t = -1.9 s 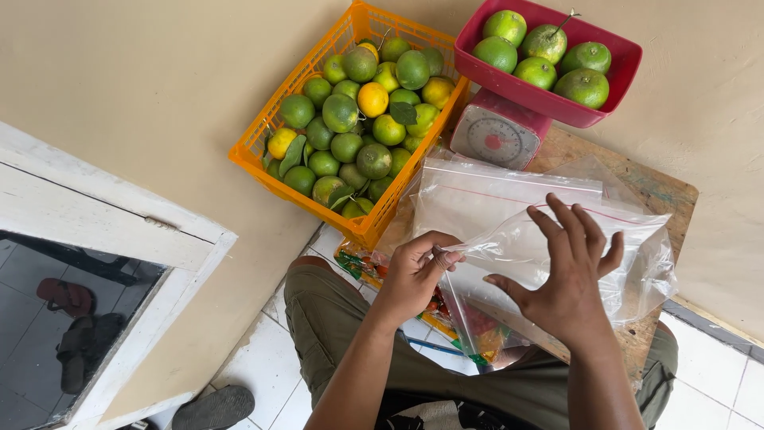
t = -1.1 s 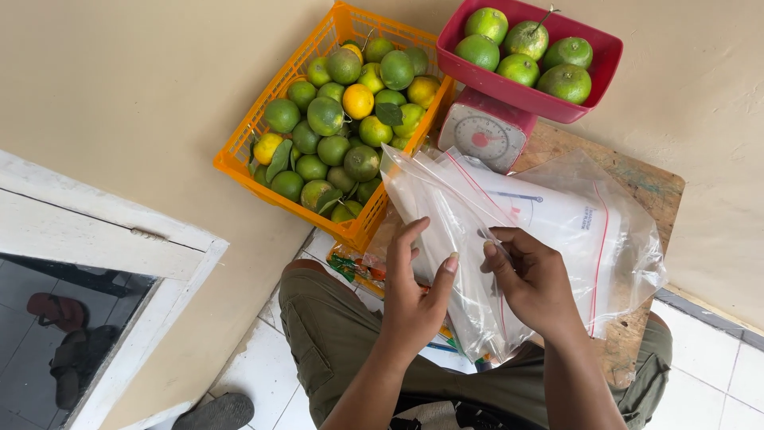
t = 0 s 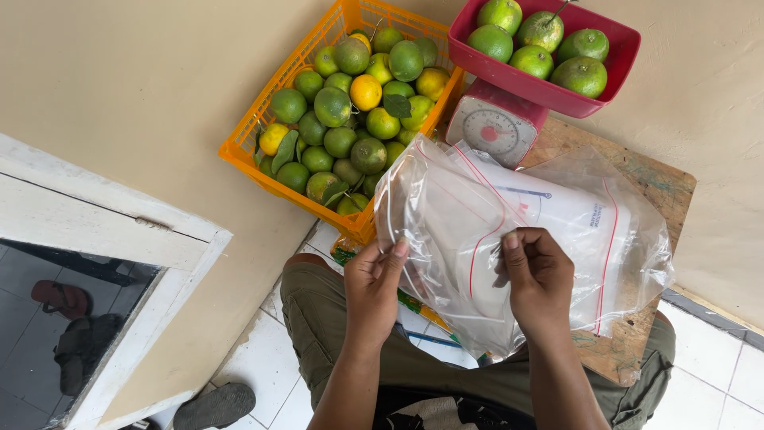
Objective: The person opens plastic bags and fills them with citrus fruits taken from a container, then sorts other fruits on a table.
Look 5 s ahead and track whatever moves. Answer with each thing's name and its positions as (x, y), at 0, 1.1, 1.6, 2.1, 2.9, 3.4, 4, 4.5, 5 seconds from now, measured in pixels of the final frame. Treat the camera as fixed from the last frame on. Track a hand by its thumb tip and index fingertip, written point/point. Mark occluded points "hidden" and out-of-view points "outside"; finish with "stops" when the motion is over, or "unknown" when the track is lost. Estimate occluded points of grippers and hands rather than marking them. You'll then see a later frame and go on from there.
clear zip bag with red line: (444, 245) (416, 289) (430, 287) (314, 316) (422, 211) (447, 229) (488, 208) (501, 206) (463, 209)
stack of clear zip bags: (489, 233) (493, 244) (521, 230) (519, 217) (564, 243) stops
left hand: (403, 240)/(417, 237) (394, 247)/(405, 242) (361, 241)/(377, 233) (220, 360)/(159, 314) (447, 263)/(434, 299) (380, 213)/(412, 217) (381, 200)/(370, 212) (407, 220)/(401, 216) (426, 230)/(397, 173)
right hand: (513, 235)/(503, 245) (437, 288)/(438, 240) (507, 264)/(485, 242) (507, 256)/(505, 209) (453, 289)/(480, 250) (503, 210)/(510, 224) (620, 164)/(643, 176) (613, 186)/(597, 193) (499, 199)/(508, 147)

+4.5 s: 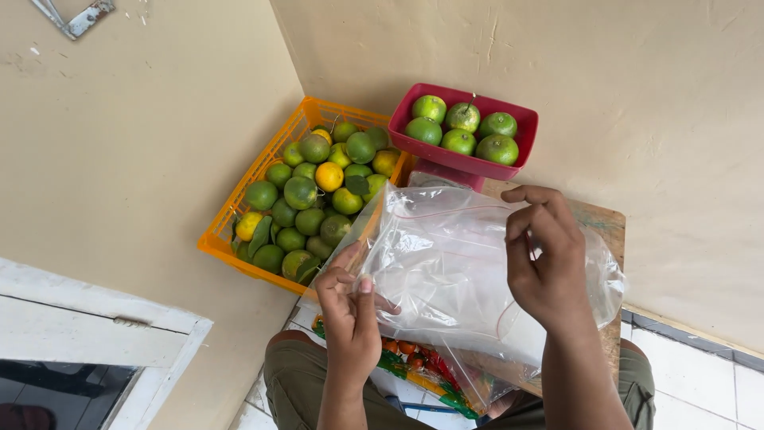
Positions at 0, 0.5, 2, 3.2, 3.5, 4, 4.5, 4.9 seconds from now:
clear zip bag with red line: (442, 263) (415, 269) (447, 290) (468, 259) (459, 266) (463, 275) (447, 290) (457, 275)
left hand: (366, 285)/(360, 282) (387, 292)/(354, 245) (400, 287)/(366, 241) (433, 220)/(398, 173) (425, 245)/(384, 192) (403, 233)/(426, 232) (388, 248)/(367, 274) (349, 269)/(379, 219)
right hand: (526, 235)/(513, 243) (444, 256)/(443, 213) (475, 175)/(483, 154) (486, 151)/(514, 121) (496, 167)/(527, 134) (539, 196)/(535, 208) (503, 270)/(516, 295) (539, 264)/(544, 243)

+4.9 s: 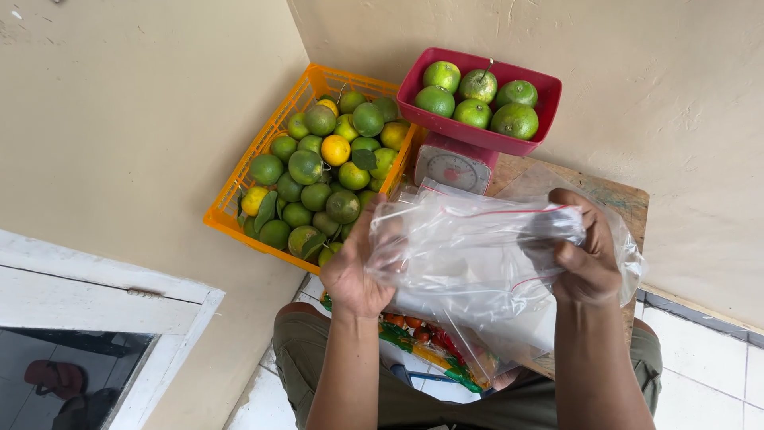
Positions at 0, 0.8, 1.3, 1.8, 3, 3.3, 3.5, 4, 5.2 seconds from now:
clear zip bag with red line: (466, 257) (449, 244) (430, 249) (444, 241) (443, 260) (429, 231) (436, 225) (438, 219) (444, 220)
left hand: (353, 249)/(385, 197) (396, 248)/(402, 262) (361, 250)/(371, 231) (399, 274)/(339, 228) (355, 268)/(362, 277) (440, 289)/(359, 198) (426, 231)/(409, 209) (420, 222)/(395, 192) (392, 234)/(382, 193)
right hand: (554, 247)/(560, 224) (539, 202)/(515, 224) (505, 217)/(491, 216) (530, 219)/(533, 200) (530, 246)/(517, 228) (487, 239)/(476, 200) (472, 227)/(445, 183) (442, 242)/(469, 232) (515, 225)/(490, 192)

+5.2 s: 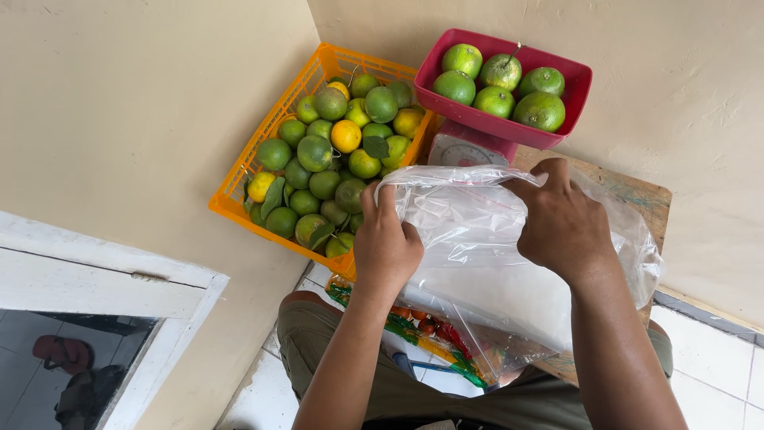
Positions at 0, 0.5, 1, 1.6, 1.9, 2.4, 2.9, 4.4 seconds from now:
clear zip bag with red line: (460, 215) (464, 194) (463, 224) (445, 208) (454, 201) (467, 199) (469, 201) (461, 212)
large green citrus fruit: (540, 112) (540, 112) (540, 112) (540, 112) (540, 112) (539, 109) (508, 125) (424, 230)
left hand: (404, 228)/(396, 185) (445, 236)/(395, 187) (399, 252)/(399, 196) (400, 223)/(399, 165) (413, 214)/(404, 154) (418, 211)/(394, 153) (427, 226)/(400, 155) (407, 225)/(408, 165)
right hand: (535, 223)/(509, 187) (454, 221)/(445, 224) (470, 276)/(448, 189) (475, 194)/(460, 171) (499, 160)/(497, 145) (527, 116)/(555, 91) (508, 118)/(535, 88) (488, 107)/(490, 103)

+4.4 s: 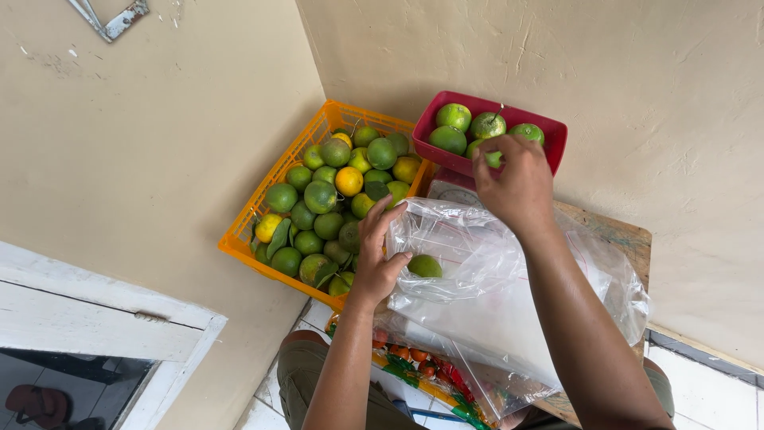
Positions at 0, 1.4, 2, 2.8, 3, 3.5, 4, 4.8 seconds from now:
small bright green citrus fruit: (485, 153) (432, 238) (417, 240) stops
smooth green citrus fruit: (446, 141) (446, 141) (446, 141) (446, 141) (454, 143) (457, 139) (466, 151) (437, 233)
left hand: (407, 261)/(407, 206) (390, 264)/(408, 205) (392, 257)/(413, 222) (396, 245)/(403, 211) (398, 240)/(404, 205) (399, 235)/(402, 205) (404, 235)/(401, 199) (390, 251)/(417, 228)
right hand: (477, 156)/(478, 152) (425, 260)/(428, 224) (421, 261)/(413, 236) (449, 164)/(460, 142) (446, 149)/(463, 134) (446, 140)/(472, 131) (447, 170)/(476, 121) (446, 244)/(440, 216)

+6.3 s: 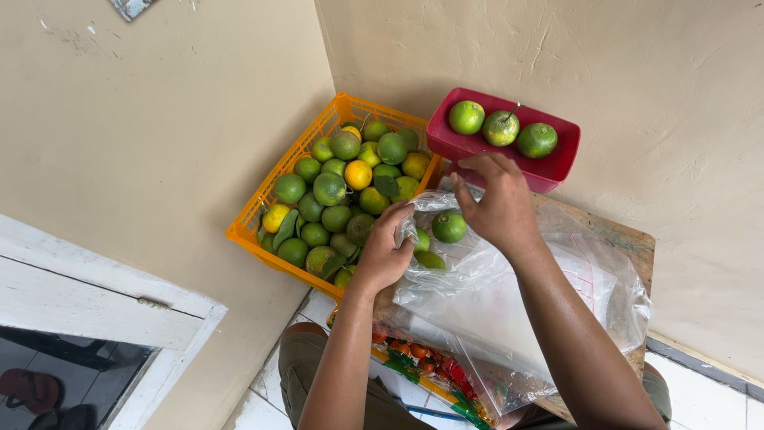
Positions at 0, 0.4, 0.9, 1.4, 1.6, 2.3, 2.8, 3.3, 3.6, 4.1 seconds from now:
dark green citrus fruit: (537, 140) (532, 138) (523, 147) (456, 220) (453, 248) (445, 244) (452, 247) stops
left hand: (410, 241)/(415, 206) (415, 242)/(417, 205) (415, 243)/(417, 207) (424, 249)/(424, 211) (406, 254)/(417, 206) (401, 258)/(419, 205) (415, 251)/(420, 204) (414, 225)/(403, 178) (420, 235)/(408, 187) (419, 232)/(406, 190)
right hand: (456, 180)/(459, 166) (510, 146)/(531, 124) (519, 163)/(529, 132) (453, 236)/(460, 194) (446, 257)/(454, 235) (451, 265)/(441, 229) (447, 233)/(441, 209) (501, 137)/(519, 114) (483, 144)/(517, 107) (495, 139)/(517, 107)

